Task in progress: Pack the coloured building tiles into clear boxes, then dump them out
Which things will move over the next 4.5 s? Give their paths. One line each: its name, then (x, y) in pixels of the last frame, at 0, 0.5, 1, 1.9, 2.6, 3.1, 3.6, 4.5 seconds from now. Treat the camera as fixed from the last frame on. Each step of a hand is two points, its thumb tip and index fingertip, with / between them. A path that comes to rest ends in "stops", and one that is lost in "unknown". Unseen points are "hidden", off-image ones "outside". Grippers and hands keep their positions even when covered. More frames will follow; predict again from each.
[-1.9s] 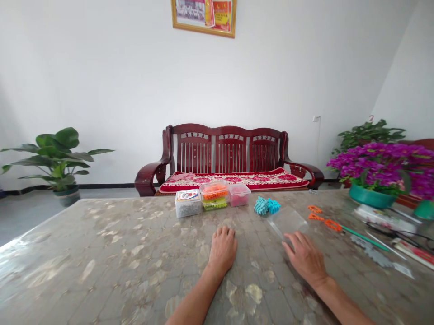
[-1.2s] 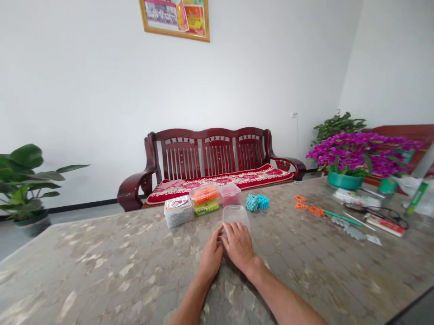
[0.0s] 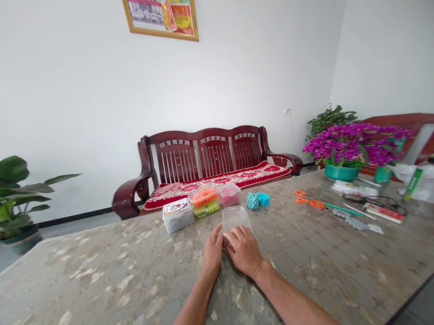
clear plastic box: (237, 227) (237, 227) (236, 227) (235, 227) (229, 225) (226, 228) (228, 226) (230, 226)
clear plastic lid: (237, 219) (235, 220) (235, 220) (234, 217) (262, 211) (282, 224) (278, 219) (278, 219)
left hand: (222, 234)/(223, 224) (221, 234)/(224, 225) (222, 235)/(223, 225) (225, 238)/(222, 225) (218, 234)/(218, 224) (213, 227)/(213, 225) (213, 231)/(204, 222) (233, 243)/(217, 220)
right hand: (224, 242)/(225, 238) (226, 235)/(229, 243) (229, 232)/(229, 239) (233, 227)/(230, 233) (283, 209)/(282, 211) (307, 217)/(308, 212) (255, 223)/(254, 210) (244, 221)/(240, 214)

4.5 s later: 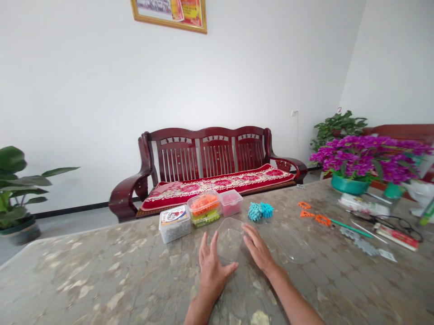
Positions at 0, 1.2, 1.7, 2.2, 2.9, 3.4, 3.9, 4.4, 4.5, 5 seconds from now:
clear plastic box: (230, 240) (228, 244) (227, 244) (228, 243) (229, 245) (230, 245) stops
stack of light teal tiles: (254, 211) (254, 212) (253, 211) (252, 209) (252, 211) (251, 209) (221, 237) (229, 234) (229, 234) (232, 232)
left hand: (233, 260)/(217, 233) (221, 263)/(218, 236) stops
right hand: (245, 236)/(241, 227) (255, 212)/(256, 197) (256, 214)/(254, 200) (254, 217)/(252, 200) (254, 216)/(254, 201) (254, 215)/(252, 203) (231, 251)/(219, 233) (241, 242)/(228, 230) (242, 242)/(229, 230) (244, 240)/(233, 227)

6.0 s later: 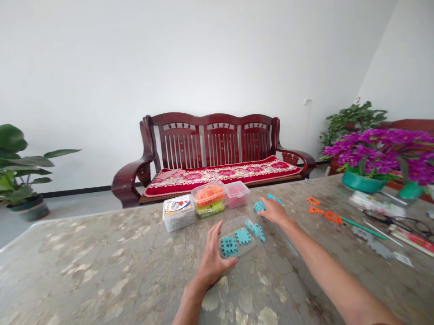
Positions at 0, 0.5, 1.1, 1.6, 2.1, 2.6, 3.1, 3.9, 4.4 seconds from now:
stack of light teal tiles: (259, 207) (258, 207) (259, 208) (243, 223) (244, 228) (239, 237) stops
stack of light teal tiles: hidden hidden hidden (261, 208) (261, 208) (261, 208) (261, 208) (256, 211) (247, 209)
right hand: (260, 212)/(260, 200) (262, 212)/(260, 202) (262, 213)/(259, 201) (246, 236)/(235, 214) (248, 241)/(236, 220) (244, 240)/(238, 233) (258, 209)/(254, 202) (260, 214)/(258, 209) (251, 218)/(242, 201)

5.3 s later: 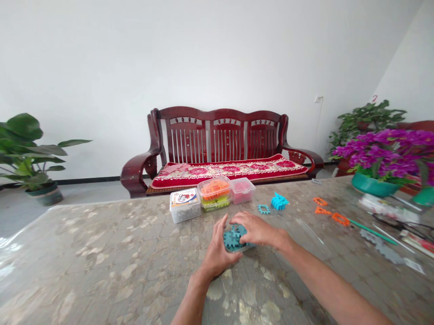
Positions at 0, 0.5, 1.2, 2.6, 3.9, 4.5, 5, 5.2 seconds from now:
single bright blue tile: hidden hidden hidden hidden hidden (267, 205) (256, 213) (256, 213)
right hand: (241, 241)/(229, 226) (244, 240)/(235, 233) (246, 225)/(239, 223) (265, 215)/(260, 209) (278, 201)/(277, 194) (270, 208)/(271, 197) (276, 201)/(282, 194) (277, 201)/(280, 198)

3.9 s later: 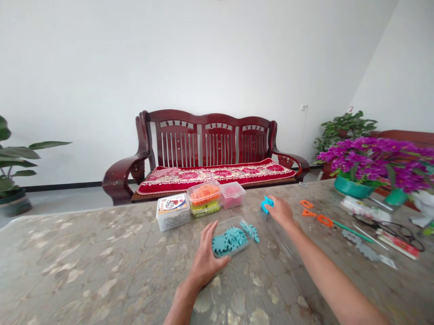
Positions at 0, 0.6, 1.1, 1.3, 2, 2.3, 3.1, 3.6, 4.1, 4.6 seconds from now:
stack of bright blue tiles: (267, 204) (265, 208) (267, 204) (266, 204) (239, 219) (225, 232) (232, 233) (227, 238) (223, 238) (223, 238)
single bright blue tile: hidden (256, 209) (245, 218) stops
right hand: (267, 205)/(266, 197) (260, 211)/(261, 201) (266, 205)/(271, 198) (266, 205)/(269, 201) (241, 227)/(235, 205) (231, 239)/(221, 218) (240, 239)/(229, 223) (241, 236)/(236, 241) unknown

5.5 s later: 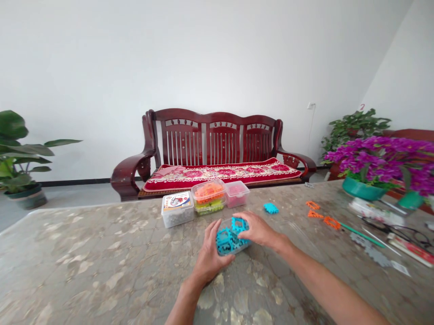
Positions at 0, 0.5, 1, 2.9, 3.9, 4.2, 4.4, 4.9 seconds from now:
bright blue hollow square tiles: (239, 224) (239, 224) (237, 229) (239, 233) (239, 233) hidden hidden hidden
bright blue solid square tiles: (271, 208) (271, 208) (271, 208) (270, 207) (256, 205) (231, 228) (226, 232) (223, 234)
right hand: (240, 235)/(233, 216) (239, 235)/(232, 217) (240, 240)/(231, 221) (268, 211)/(272, 203) (257, 212)/(256, 202) (239, 238)/(229, 220) (235, 240)/(225, 223) (228, 239)/(224, 227)

